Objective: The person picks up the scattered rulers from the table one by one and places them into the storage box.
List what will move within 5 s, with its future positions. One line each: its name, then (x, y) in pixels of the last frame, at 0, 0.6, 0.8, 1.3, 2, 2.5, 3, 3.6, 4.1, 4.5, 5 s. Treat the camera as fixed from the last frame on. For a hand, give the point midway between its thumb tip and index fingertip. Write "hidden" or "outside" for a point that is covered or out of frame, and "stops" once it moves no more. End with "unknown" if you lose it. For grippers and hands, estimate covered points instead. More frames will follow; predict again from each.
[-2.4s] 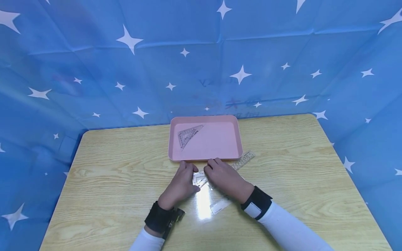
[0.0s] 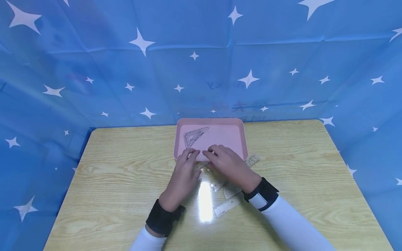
clear triangular set square: (202, 163) (200, 152) (199, 149) (197, 143) (195, 137) (194, 135) (195, 133) (195, 133) (196, 132) (194, 135) (194, 135)
left hand: (199, 160) (197, 149) (197, 147) (194, 142) (190, 138) (190, 134) (190, 132) (191, 134) (195, 136) (197, 144) (210, 158)
right hand: (205, 157) (204, 147) (203, 145) (204, 148) (214, 153) (222, 165) (234, 161) (252, 152) (253, 156) (252, 159) (250, 162)

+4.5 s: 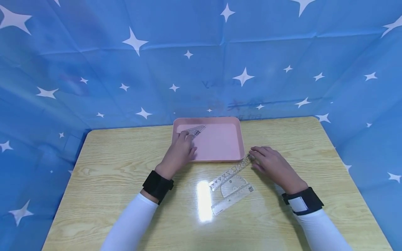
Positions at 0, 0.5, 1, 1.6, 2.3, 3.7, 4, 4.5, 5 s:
clear stencil ruler with cut-out shapes: (232, 172) (231, 172) (231, 172) (231, 174) (232, 173) (231, 172) (229, 171) (226, 170) (222, 164)
left hand: (193, 143) (207, 157) (213, 175) (215, 182) (211, 180) (209, 182) (207, 180) (205, 172) (204, 164)
right hand: (249, 158) (247, 161) (247, 161) (247, 163) (247, 163) (245, 166) (247, 164) (246, 163) (241, 161)

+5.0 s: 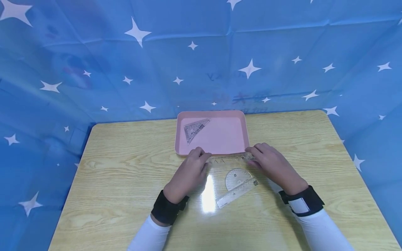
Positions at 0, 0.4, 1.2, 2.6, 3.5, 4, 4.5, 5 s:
clear stencil ruler with cut-out shapes: (227, 159) (225, 151) (219, 144) (213, 145) stops
left hand: (209, 159) (204, 150) (200, 143) (198, 147) (198, 146) (197, 145) (197, 147) (199, 144)
right hand: (246, 156) (242, 151) (232, 143) (224, 142) (225, 145) (227, 146) (227, 145) (230, 143)

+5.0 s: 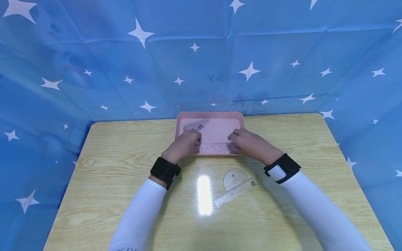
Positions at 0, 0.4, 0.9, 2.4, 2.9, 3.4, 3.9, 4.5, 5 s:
left hand: (199, 145) (206, 145) (215, 156) (229, 182) (228, 178) (226, 176) (226, 175) stops
right hand: (229, 144) (230, 147) (231, 163) (237, 175) (236, 175) (237, 177) (236, 174) stops

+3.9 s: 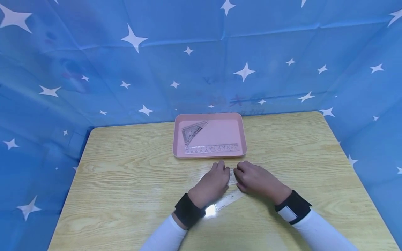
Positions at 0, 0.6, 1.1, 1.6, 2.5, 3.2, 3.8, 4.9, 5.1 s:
clear semicircular protractor: (232, 177) (232, 177) (232, 177) (231, 177) (232, 178) (230, 174) (229, 169) (218, 144) (215, 141)
left hand: (225, 176) (223, 173) (224, 173) (224, 174) (224, 175) (225, 169) (222, 165) (213, 144) (210, 140)
right hand: (235, 175) (235, 175) (235, 174) (234, 176) (233, 177) (233, 170) (230, 168) (222, 144) (219, 140)

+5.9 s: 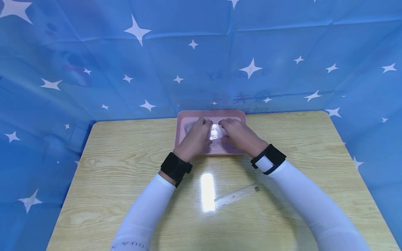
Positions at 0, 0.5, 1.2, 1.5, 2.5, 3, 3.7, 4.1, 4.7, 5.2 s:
left hand: (211, 132) (211, 129) (211, 137) (211, 136) (210, 133) (208, 131) (215, 133) (224, 143) (232, 177) (233, 191)
right hand: (219, 131) (219, 129) (229, 131) (235, 139) (244, 161) (242, 182) (245, 187) (244, 185) (244, 182) (244, 181)

